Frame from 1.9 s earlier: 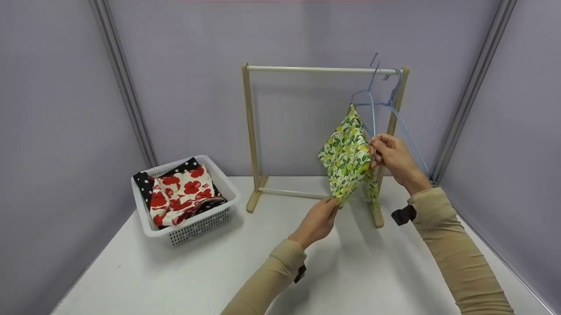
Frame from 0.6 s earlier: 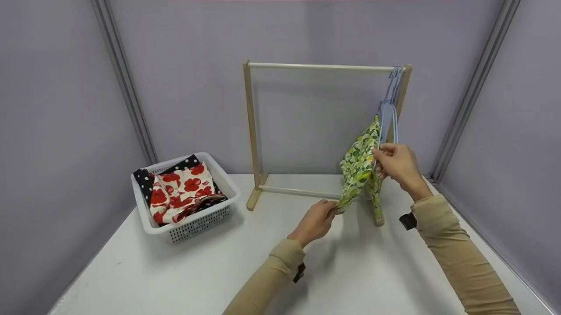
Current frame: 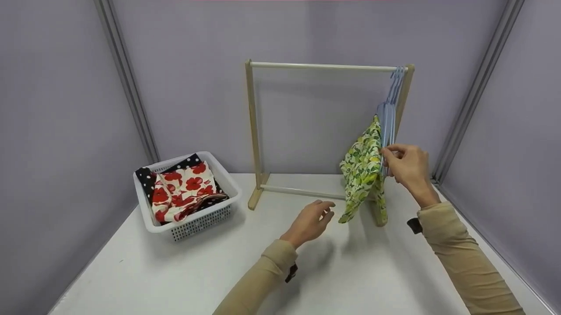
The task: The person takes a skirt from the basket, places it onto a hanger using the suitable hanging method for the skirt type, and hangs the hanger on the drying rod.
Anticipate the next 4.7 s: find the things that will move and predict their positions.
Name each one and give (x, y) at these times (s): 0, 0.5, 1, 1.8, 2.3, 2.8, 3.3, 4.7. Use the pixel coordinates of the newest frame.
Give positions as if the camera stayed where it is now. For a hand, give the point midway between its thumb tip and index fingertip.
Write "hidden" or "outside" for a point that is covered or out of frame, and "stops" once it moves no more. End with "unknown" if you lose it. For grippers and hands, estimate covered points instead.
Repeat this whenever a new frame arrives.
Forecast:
left hand: (334, 210) (318, 203) (298, 196) (266, 198) (245, 199) (228, 202) (218, 202) (180, 206)
right hand: (381, 150) (388, 150) (390, 153) (399, 161) (393, 174) (384, 197) (378, 213) (374, 224)

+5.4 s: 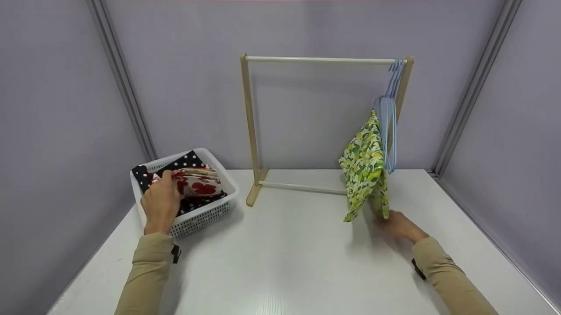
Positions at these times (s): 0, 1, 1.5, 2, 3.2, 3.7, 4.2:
white skirt with red flowers: (191, 183) (201, 185) (211, 189) (223, 192) (253, 209) (259, 211) (288, 204)
left hand: (172, 178) (235, 172) (257, 179) (279, 191) (302, 205) (307, 206) (310, 216)
right hand: (376, 219) (382, 213) (393, 195) (369, 206) (310, 210) (314, 191) (337, 181)

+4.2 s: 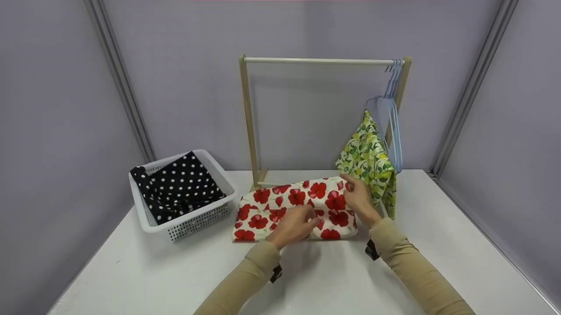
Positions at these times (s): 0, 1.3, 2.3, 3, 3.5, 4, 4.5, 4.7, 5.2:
white skirt with red flowers: (295, 208) (308, 211) (310, 216) (310, 217) (306, 215) (309, 179) (305, 196) (306, 196) (306, 207)
left hand: (317, 220) (263, 199) (274, 204) (268, 218) (269, 218) (269, 183) (269, 200) (270, 199) (263, 212)
right hand: (342, 183) (347, 194) (348, 212) (346, 220) (336, 206) (342, 177) (338, 189) (341, 189) (349, 211)

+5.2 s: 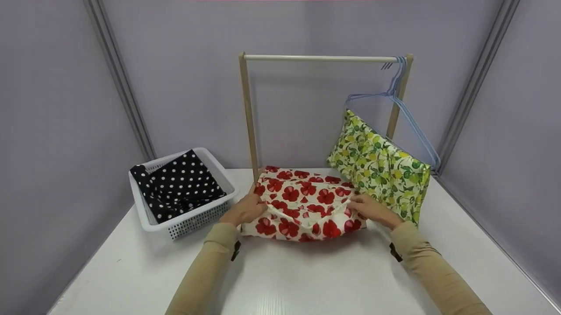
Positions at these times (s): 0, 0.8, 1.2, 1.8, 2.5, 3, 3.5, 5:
white skirt with red flowers: (305, 205) (294, 200) (301, 209) stops
left hand: (262, 210) (259, 209) (264, 226) (283, 236) (323, 253) (324, 251) (321, 253) (321, 255)
right hand: (348, 208) (332, 215) (343, 223) (344, 234) (343, 236) (344, 240) (345, 215) (424, 142)

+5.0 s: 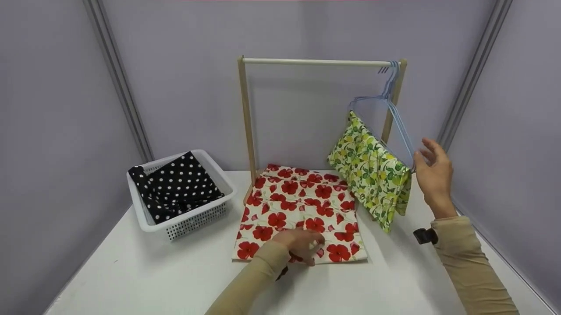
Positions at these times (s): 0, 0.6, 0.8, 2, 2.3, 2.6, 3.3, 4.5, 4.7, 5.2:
blue wire hanger: (394, 118) (390, 120) (390, 121) (410, 115) (414, 125) (409, 130) (408, 153) (410, 171) (409, 169) (383, 172)
right hand: (418, 144) (396, 146) (395, 146) (414, 150) (420, 161) (417, 158) (415, 167) (434, 178) (431, 177) (406, 176)

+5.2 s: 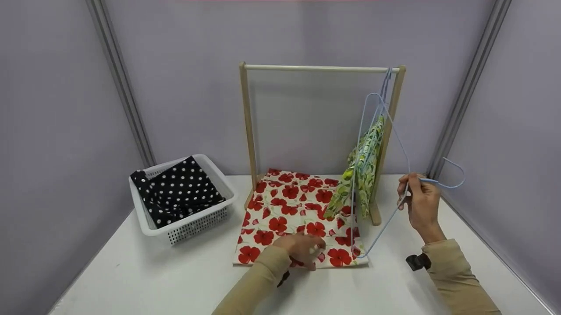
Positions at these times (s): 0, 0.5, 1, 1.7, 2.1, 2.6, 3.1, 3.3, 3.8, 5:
white skirt with red flowers: (301, 219) (301, 219) (301, 219) (301, 219) (301, 219) (301, 219) (301, 217) (300, 216) (288, 209) (277, 208)
blue wire hanger: (383, 176) (372, 176) (385, 176) (385, 180) (382, 178) (380, 178) (384, 219) (384, 221) (377, 216) (359, 207)
left hand: (319, 260) (319, 260) (320, 260) (319, 260) (319, 261) (322, 258) (334, 249) (337, 248) (315, 200) (290, 184)
right hand: (405, 180) (390, 180) (391, 175) (375, 173) (371, 172) (373, 177) (369, 180) (369, 181) (370, 185) (358, 188)

